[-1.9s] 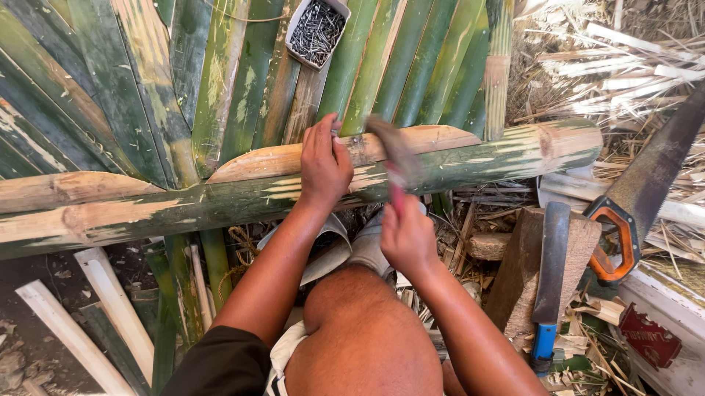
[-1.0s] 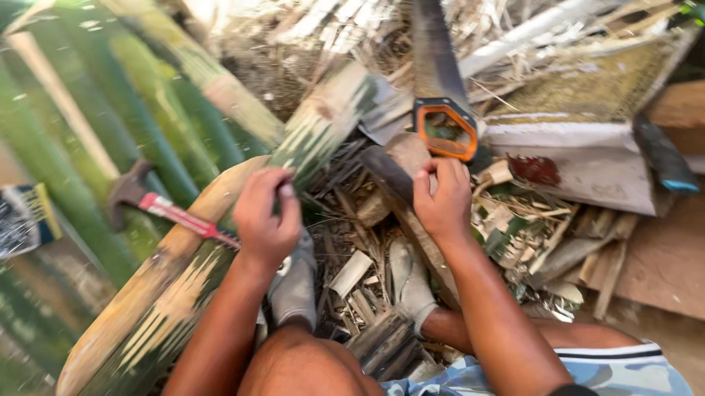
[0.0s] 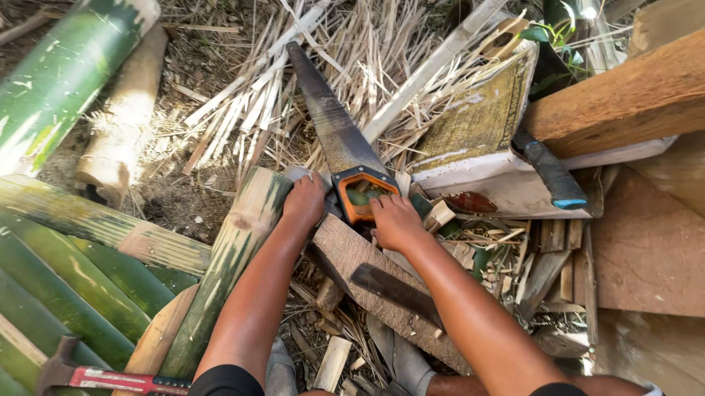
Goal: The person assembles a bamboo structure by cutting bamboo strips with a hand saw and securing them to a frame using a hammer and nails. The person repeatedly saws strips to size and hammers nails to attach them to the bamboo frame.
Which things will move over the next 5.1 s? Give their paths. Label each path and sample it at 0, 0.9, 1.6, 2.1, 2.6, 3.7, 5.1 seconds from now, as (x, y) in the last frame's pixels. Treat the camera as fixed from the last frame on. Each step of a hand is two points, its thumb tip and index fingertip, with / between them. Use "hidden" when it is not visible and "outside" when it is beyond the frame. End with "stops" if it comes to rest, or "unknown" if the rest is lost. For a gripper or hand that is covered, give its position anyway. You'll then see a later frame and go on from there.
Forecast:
hand saw with orange handle: (342, 143) (180, 112) (5, 147) (192, 219) (107, 270) stops
long tan bamboo strip: (419, 79) outside outside outside outside outside outside
left hand: (315, 196)/(312, 176) outside outside outside outside outside (9, 169)/outside
right hand: (372, 227)/(370, 195) (269, 205)/(267, 191) (136, 190)/(136, 185) (284, 177)/(278, 172) (49, 209)/outside (27, 166)/outside (25, 150)/(4, 130)

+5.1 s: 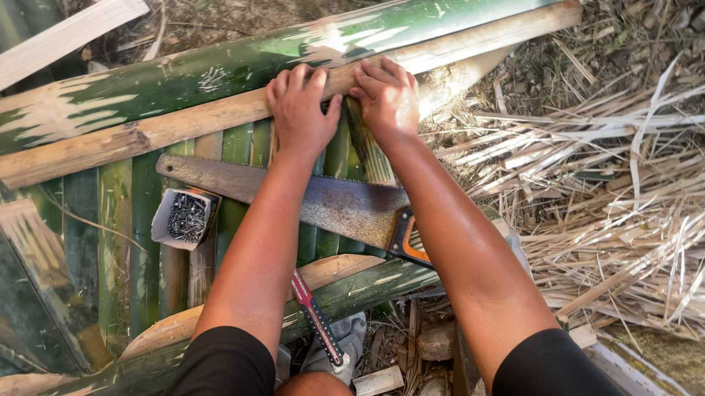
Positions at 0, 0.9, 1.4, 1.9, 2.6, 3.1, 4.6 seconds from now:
hand saw with orange handle: (325, 205) (443, 284) outside outside (537, 347) (532, 361) (528, 356)
long tan bamboo strip: (297, 93) (319, 106) (463, 233) (486, 301) (496, 299) (499, 295) (489, 303)
left hand: (336, 98)/(321, 71) (348, 119)/(330, 84) (530, 237)/(501, 216) (519, 316)/(494, 296) (521, 312)/(497, 296) (534, 302)/(494, 296) (533, 300)/(500, 293)
right hand: (352, 90)/(356, 69) (519, 385)/(543, 374) outside outside outside outside outside

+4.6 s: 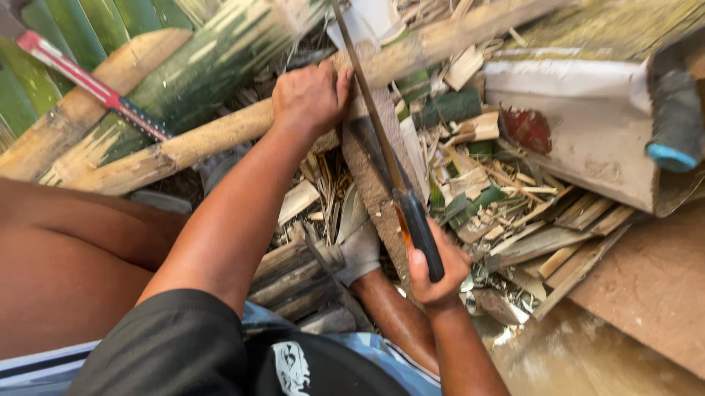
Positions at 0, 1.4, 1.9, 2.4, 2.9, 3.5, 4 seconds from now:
hand saw with orange handle: (383, 143) (361, 96) (363, 93) (381, 110) (376, 89) (572, 188) (541, 147)
long tan bamboo strip: (308, 99) (307, 100) (303, 101) (309, 95) (315, 85) (245, 111) (163, 126)
left hand: (354, 68)/(328, 82) (344, 65)/(326, 85) (343, 61)/(327, 79) (346, 52)/(330, 73) (350, 45)/(335, 68) (375, 61)/(329, 89) (350, 56)/(324, 66)
right hand: (417, 248)/(423, 218) (398, 178)/(399, 154) (409, 176)/(408, 147) (417, 193)/(414, 176) (411, 164)/(415, 131) (556, 282)/(563, 250) (497, 229)/(519, 199)

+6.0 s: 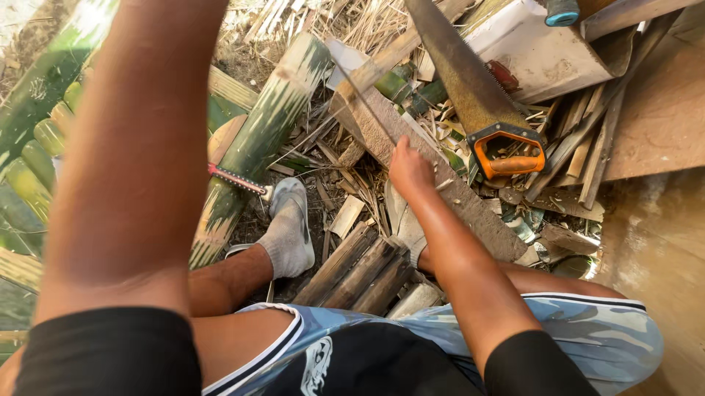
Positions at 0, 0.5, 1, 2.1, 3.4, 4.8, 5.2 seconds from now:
machete with blue handle: (382, 126) (382, 113) (370, 147) (368, 112) (488, 84) (403, 108) (381, 122)
long tan bamboo strip: hidden hidden hidden (308, 245) (320, 240) (321, 234) (322, 234)
right hand: (394, 147)/(403, 143) (401, 137)/(406, 129) (372, 165)/(375, 165) (376, 153)/(383, 151) (396, 149)/(395, 151) (385, 158)/(392, 161) (380, 155)/(389, 158)

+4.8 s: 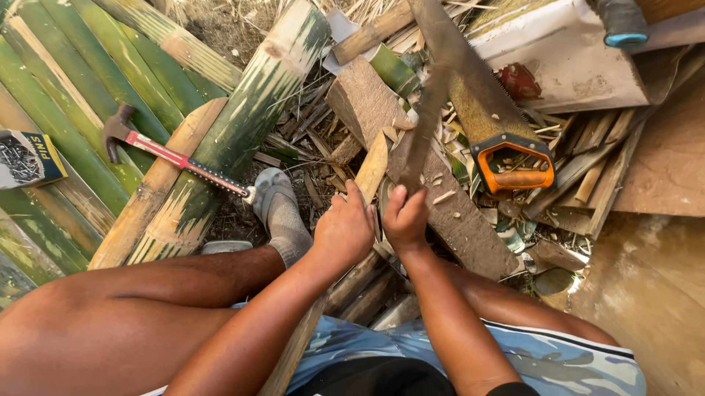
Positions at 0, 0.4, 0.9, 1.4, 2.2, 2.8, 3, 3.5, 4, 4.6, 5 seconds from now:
machete with blue handle: (421, 143) (395, 151) (404, 133) (414, 130) (408, 125) (522, 121) (399, 129) (402, 129) (410, 120) (442, 112) (433, 110)
long tan bamboo strip: (328, 270) (330, 270) (368, 259) (372, 256) (366, 251) (342, 257) (340, 259) (338, 257) (330, 254) (336, 242) (336, 242)
left hand: (371, 209)/(345, 182) (369, 220)/(344, 185) (388, 136)/(388, 159) (387, 154)/(387, 172) (389, 165)/(372, 170) (383, 168)/(367, 169) (382, 181)/(361, 172) (380, 182)/(359, 174) (375, 186)/(350, 164) (376, 184)/(352, 160) (373, 192)/(349, 165)
right hand: (398, 191)/(403, 193) (391, 184)/(398, 187) (398, 175)/(404, 166) (406, 172)/(405, 180) (393, 174)/(402, 174) (417, 175)/(409, 185) (398, 167)/(403, 172) (393, 164)/(400, 167) (398, 167)/(404, 168) (405, 165)/(407, 169) (402, 171)/(404, 170)

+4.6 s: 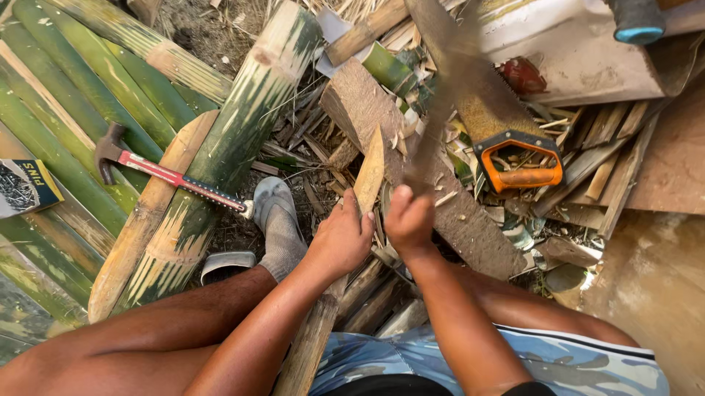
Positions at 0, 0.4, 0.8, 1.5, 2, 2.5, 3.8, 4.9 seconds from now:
machete with blue handle: (432, 132) (423, 131) (403, 137) (391, 159) (427, 178) (365, 201) (427, 217) (419, 179)
long tan bamboo strip: (333, 275) (333, 276) (335, 277) (336, 286) (240, 181) (159, 340) (258, 90) (311, 91)
left hand: (369, 213)/(344, 189) (367, 222)/(341, 194) (367, 229)/(342, 202) (371, 231)/(344, 204) (297, 137)/(268, 102) (333, 237)/(303, 231) (276, 66)/(232, 58) (318, 70)/(309, 64)
right hand: (399, 188)/(402, 191) (396, 194)/(399, 193) (392, 200)/(398, 199) (390, 202)/(395, 201) (417, 212)/(417, 217) (400, 246)/(419, 227) (422, 252)/(429, 229) (420, 231)/(422, 230)

